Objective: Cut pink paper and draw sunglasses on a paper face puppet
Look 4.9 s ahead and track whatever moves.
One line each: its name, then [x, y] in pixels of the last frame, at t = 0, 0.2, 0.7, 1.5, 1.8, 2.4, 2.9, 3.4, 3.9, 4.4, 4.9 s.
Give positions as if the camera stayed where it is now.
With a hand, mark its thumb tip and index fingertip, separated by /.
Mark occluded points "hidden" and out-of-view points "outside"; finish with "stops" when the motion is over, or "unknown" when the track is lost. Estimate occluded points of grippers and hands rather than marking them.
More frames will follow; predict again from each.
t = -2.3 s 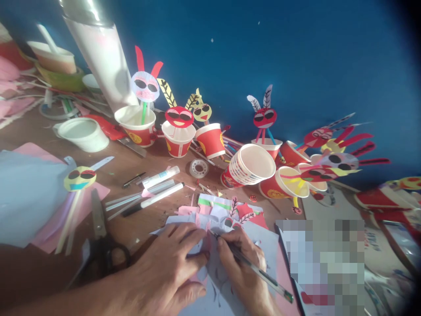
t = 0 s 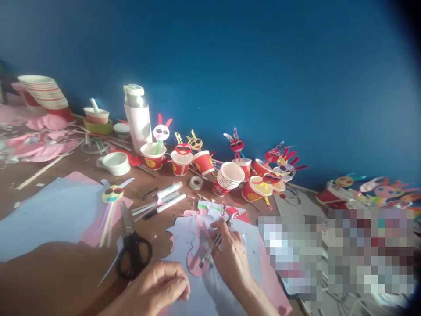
black and clear pen: [212, 248] [223, 258] [210, 282] [172, 221] stops
round pink paper face: [195, 262] [195, 262] [195, 262] [195, 262] [195, 262] [195, 262] [195, 262] [195, 262] [195, 262] [195, 262] [183, 241]
curved pink paper ear: hidden hidden [166, 236] [168, 241] [188, 245] [224, 233] [214, 245] [215, 243] [202, 254] [204, 242] [201, 222]
left hand: [190, 274]/[185, 300] [189, 250]/[189, 265] [174, 240]/[170, 252] [175, 245]/[165, 262] [198, 252]/[183, 265] [188, 258]/[184, 259] [189, 260]/[188, 255] [186, 260]/[188, 259] [187, 262]/[191, 255] [198, 247]/[190, 255] [179, 227]/[174, 239]
right hand: [217, 239]/[212, 228] [212, 241]/[215, 234] [197, 261]/[197, 255] [193, 259]/[190, 266] [189, 265]/[192, 275] [223, 243]/[223, 246] [217, 248]/[215, 255] [217, 247]/[215, 257] [211, 261]/[206, 267] [210, 251]/[208, 259] [214, 222]/[210, 223]

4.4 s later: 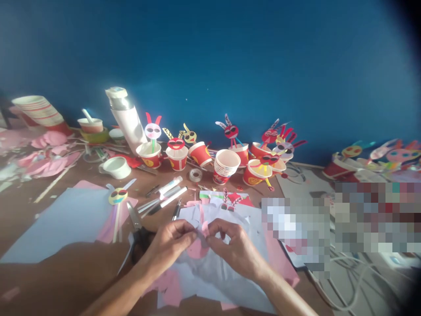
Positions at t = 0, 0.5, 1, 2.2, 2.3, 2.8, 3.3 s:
round pink paper face: [198, 248] [188, 231] [197, 234] [200, 244] stops
curved pink paper ear: [205, 229] [202, 212] stops
left hand: [199, 234]/[194, 242] [180, 218]/[177, 229] [188, 224]/[188, 233] [195, 260]/[199, 254] [194, 261]/[199, 254] [191, 256]/[199, 253] [173, 227]/[176, 231]
right hand: [212, 237]/[211, 244] [214, 210]/[211, 211] [202, 224]/[204, 234] [211, 246]/[206, 242] [211, 246]/[206, 243] [207, 244]/[203, 242] [206, 245]/[204, 242]

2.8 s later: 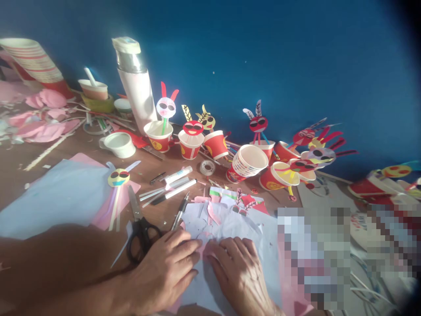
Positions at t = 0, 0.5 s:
left hand: [195, 264]/[204, 260] [178, 227]/[181, 231]

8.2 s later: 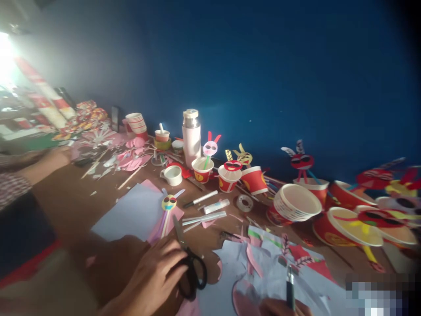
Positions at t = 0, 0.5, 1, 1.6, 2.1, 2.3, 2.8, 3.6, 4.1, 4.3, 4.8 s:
bundle of white straws: [205, 219] [210, 216] [207, 211] [274, 305] outside outside outside outside [216, 294] [206, 284] [205, 258]
left hand: [183, 260]/[189, 260] [199, 222]/[198, 221] [191, 221]/[191, 222] [264, 315]/[255, 313] outside outside outside outside [224, 262]/[220, 268] [217, 254]/[214, 236] [214, 236]/[214, 218]

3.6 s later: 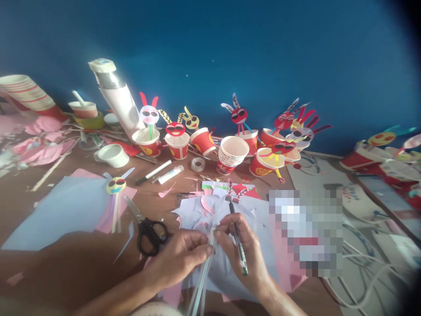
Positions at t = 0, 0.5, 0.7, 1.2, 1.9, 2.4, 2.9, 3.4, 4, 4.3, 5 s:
black and clear pen: [238, 239] [245, 236] [235, 242] [222, 252] [225, 253] [224, 254] [224, 255] [225, 253] [228, 250] [223, 253] [224, 254]
bundle of white straws: [203, 272] [169, 245] [160, 242] [160, 223] [198, 254] [198, 254] [195, 254] [186, 250] [182, 244] [197, 249] [198, 249]
left hand: [215, 247]/[202, 262] [174, 219]/[175, 225] [168, 216]/[168, 202] [165, 202]/[166, 188] [198, 232]/[192, 229] [201, 232]/[194, 240] [198, 227]/[194, 238] [184, 224]/[183, 232] [186, 218]/[181, 224] [200, 224]/[192, 233] [197, 250]/[190, 260]
right hand: [218, 230]/[222, 231] [227, 224]/[227, 224] [220, 232]/[216, 230] [217, 243]/[206, 244] [202, 250]/[207, 248] [204, 251]/[207, 250] [209, 252]/[208, 253] [206, 250]/[209, 250] [209, 242]/[209, 239] [206, 248]/[207, 247] [204, 251]/[208, 252]

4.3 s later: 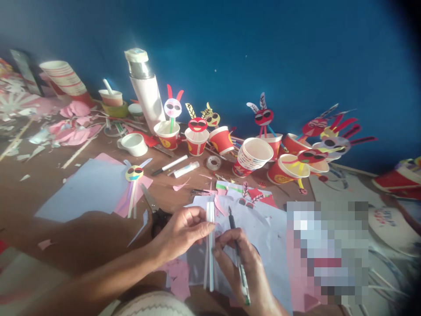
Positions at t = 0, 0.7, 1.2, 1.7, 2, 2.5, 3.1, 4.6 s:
black and clear pen: [238, 256] [238, 257] [250, 252] [236, 243] [235, 242] [255, 240] [257, 250] [258, 254]
bundle of white straws: [210, 247] [210, 247] [193, 234] [170, 209] [167, 205] stops
left hand: [217, 223]/[206, 231] [211, 248]/[203, 256] [194, 237]/[191, 247] [169, 206]/[173, 194] [166, 201]/[170, 192] [221, 273]/[223, 247] [220, 269]/[218, 251] [219, 269]/[219, 251]
right hand: [219, 248]/[222, 247] [217, 250]/[221, 252] [229, 242]/[230, 242] [221, 240]/[219, 229] [222, 240]/[221, 229] [259, 247]/[238, 223] [229, 233]/[233, 241] [228, 233]/[232, 239]

